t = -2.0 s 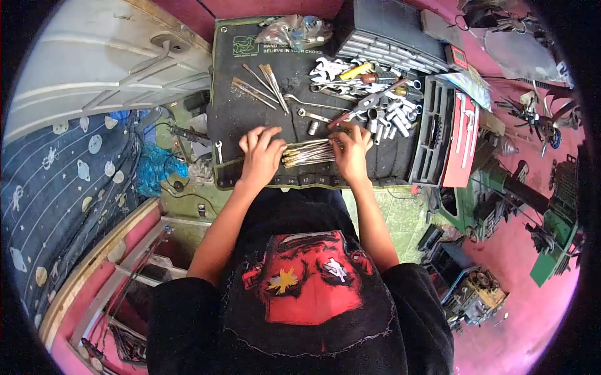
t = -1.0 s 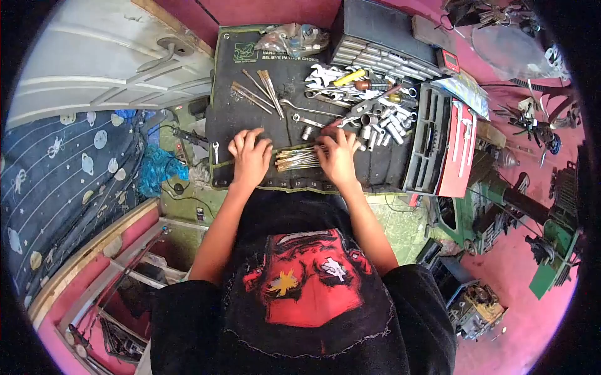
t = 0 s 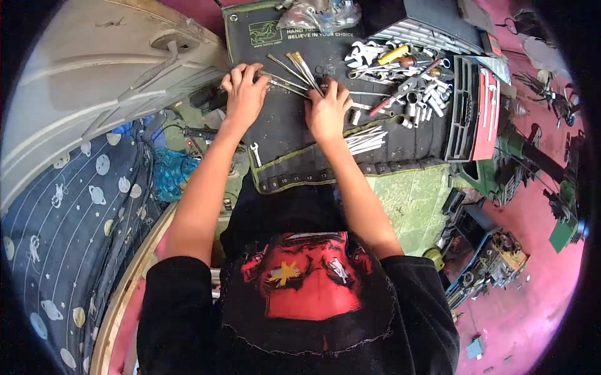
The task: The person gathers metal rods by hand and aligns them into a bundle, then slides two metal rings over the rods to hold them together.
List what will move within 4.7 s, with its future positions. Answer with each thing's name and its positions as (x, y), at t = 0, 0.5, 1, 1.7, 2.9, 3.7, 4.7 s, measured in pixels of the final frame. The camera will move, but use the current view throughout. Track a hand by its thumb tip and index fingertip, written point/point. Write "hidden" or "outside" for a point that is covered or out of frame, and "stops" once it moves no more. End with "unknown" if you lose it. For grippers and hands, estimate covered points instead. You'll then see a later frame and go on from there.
thin metal rod: (287, 88) (289, 93) (334, 125) (359, 137) hidden hidden hidden
thin metal rod: (286, 82) (286, 82) (286, 82) (286, 82) (286, 82) (283, 84) (353, 134)
left hand: (266, 87)/(268, 79) (266, 90)/(267, 83) (310, 130)/(309, 124) (341, 152)/(339, 146) (279, 110)/(278, 99) (265, 79)/(263, 78) (330, 142)/(329, 140)
right hand: (309, 102)/(311, 95) (313, 101)/(314, 94) (359, 126)/(358, 119) (380, 135)/(377, 131) (326, 115)/(325, 104) (306, 93)/(307, 91) (374, 132)/(374, 125)

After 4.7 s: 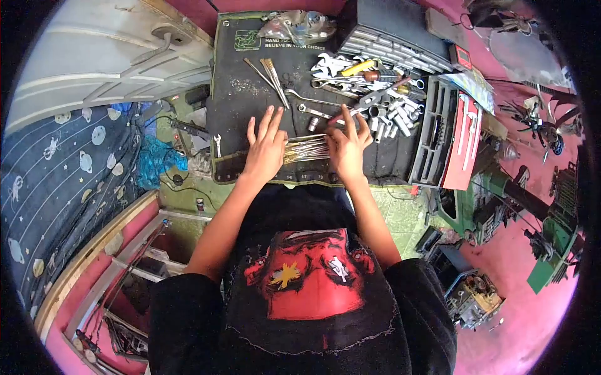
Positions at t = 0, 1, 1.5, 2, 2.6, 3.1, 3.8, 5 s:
thin metal rod: (262, 76) (262, 76) (262, 76) (262, 76) (258, 86) (265, 120) (312, 135) hidden
left hand: (282, 141)/(281, 140) (290, 154)/(287, 148) (258, 129)/(258, 117) (243, 80)/(252, 66) (239, 78)/(241, 74) (241, 121)/(240, 116) (292, 155)/(290, 149) (259, 101)/(262, 94)
right hand: (329, 139)/(328, 132) (330, 149)/(330, 141) (296, 134)/(300, 120) (271, 99)/(272, 88) (271, 94)/(277, 91) (282, 126)/(285, 117) (330, 149)/(330, 141) (300, 124)/(301, 115)

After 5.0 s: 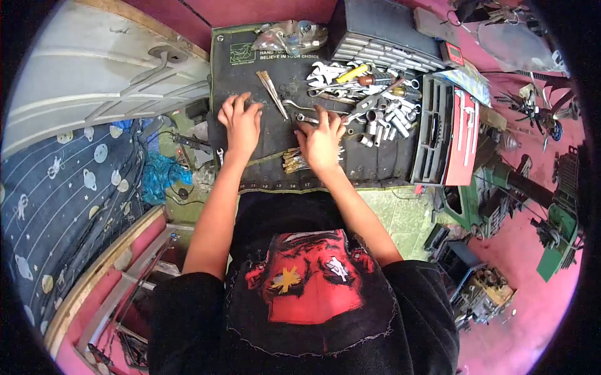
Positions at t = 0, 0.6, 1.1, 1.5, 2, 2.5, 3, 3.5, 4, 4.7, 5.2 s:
thin metal rod: (270, 95) (275, 97) (278, 104) (294, 112) (307, 143) (311, 143) hidden hidden hidden hidden hidden
thin metal rod: (273, 95) (273, 95) (273, 95) (273, 95) (273, 95) (273, 95) (273, 95) (273, 95) (270, 93) (282, 116) (313, 142)
left hand: (257, 114)/(260, 106) (265, 87)/(268, 84) (265, 86)/(264, 79) (267, 106)/(263, 98) (284, 148)/(280, 143) (292, 158)/(289, 154) (281, 148)/(277, 144) (254, 105)/(255, 95) (259, 90)/(264, 81) (264, 118)/(261, 112) (293, 154)/(292, 148)
right hand: (299, 134)/(300, 125) (284, 115)/(289, 112) (293, 113)/(299, 109) (310, 122)/(312, 116) (330, 143)/(331, 136) (339, 145)/(336, 139) (329, 139)/(328, 132) (288, 123)/(293, 116) (281, 112)/(287, 106) (303, 125)/(308, 119) (332, 144)/(334, 136)

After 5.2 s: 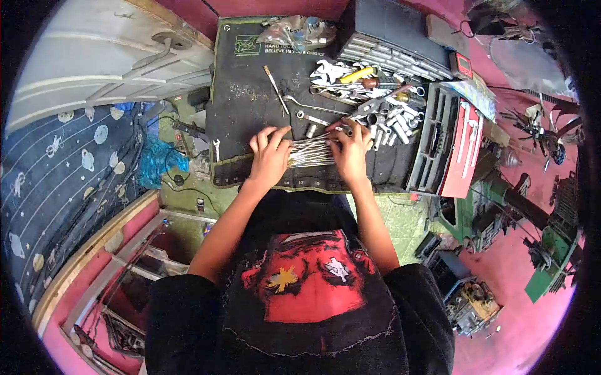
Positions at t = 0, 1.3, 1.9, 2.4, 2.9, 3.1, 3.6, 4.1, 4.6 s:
thin metal rod: (276, 90) (276, 90) (278, 90) (274, 100) (306, 140) hidden hidden hidden hidden
left hand: (289, 151)/(289, 145) (261, 107)/(266, 97) (266, 80)/(271, 75) (257, 92)/(257, 87) (284, 144)/(282, 139) (290, 153)/(288, 148) (303, 170)/(298, 138) (299, 169)/(299, 143) (300, 169)/(298, 152)
right hand: (330, 144)/(332, 136) (297, 126)/(303, 119) (285, 110)/(290, 105) (289, 115)/(294, 108) (327, 140)/(328, 133) (331, 149)/(330, 140) (324, 166)/(322, 133) (324, 161)/(323, 140) (324, 164)/(322, 144)

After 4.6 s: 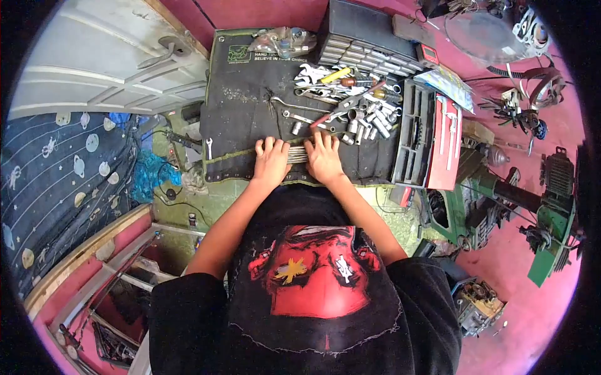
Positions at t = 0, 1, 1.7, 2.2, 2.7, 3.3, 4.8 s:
bundle of metal rods: (297, 155) (293, 159) (310, 153) (310, 137) (306, 126) (319, 121) (320, 140)
left hand: (287, 165)/(285, 148) (289, 168)/(287, 152) (302, 161)/(300, 144) (295, 147)/(289, 140) (292, 133)/(288, 134) (308, 133)/(304, 127) (319, 146)/(318, 131)
right hand: (310, 160)/(307, 141) (308, 161)/(310, 152) (315, 151)/(314, 141) (322, 133)/(326, 119) (298, 127)/(321, 127) (311, 116)/(327, 121) (301, 149)/(313, 127)

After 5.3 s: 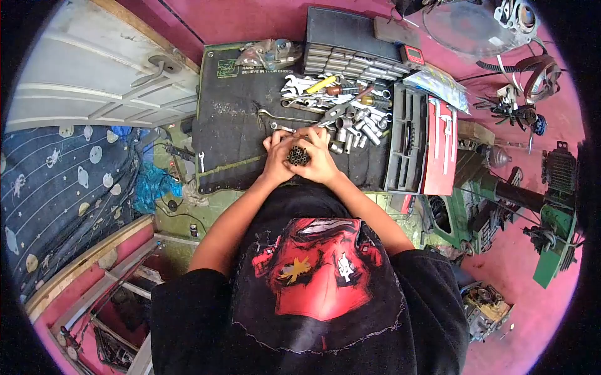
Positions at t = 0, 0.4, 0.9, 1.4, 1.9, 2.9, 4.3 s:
bundle of metal rods: (298, 156) (299, 157) (302, 158) (302, 161) (301, 162) (299, 160) (323, 157)
left hand: (305, 158)/(304, 142) (306, 160)/(306, 143) (307, 162)/(310, 139) (307, 166)/(311, 142) (299, 166)/(305, 146) (308, 166)/(308, 147) (320, 163)/(318, 149)
right hand: (288, 164)/(292, 145) (289, 166)/(290, 147) (290, 167)/(294, 149) (290, 169)/(295, 153) (291, 172)/(295, 152) (302, 167)/(301, 149) (332, 166)/(332, 149)

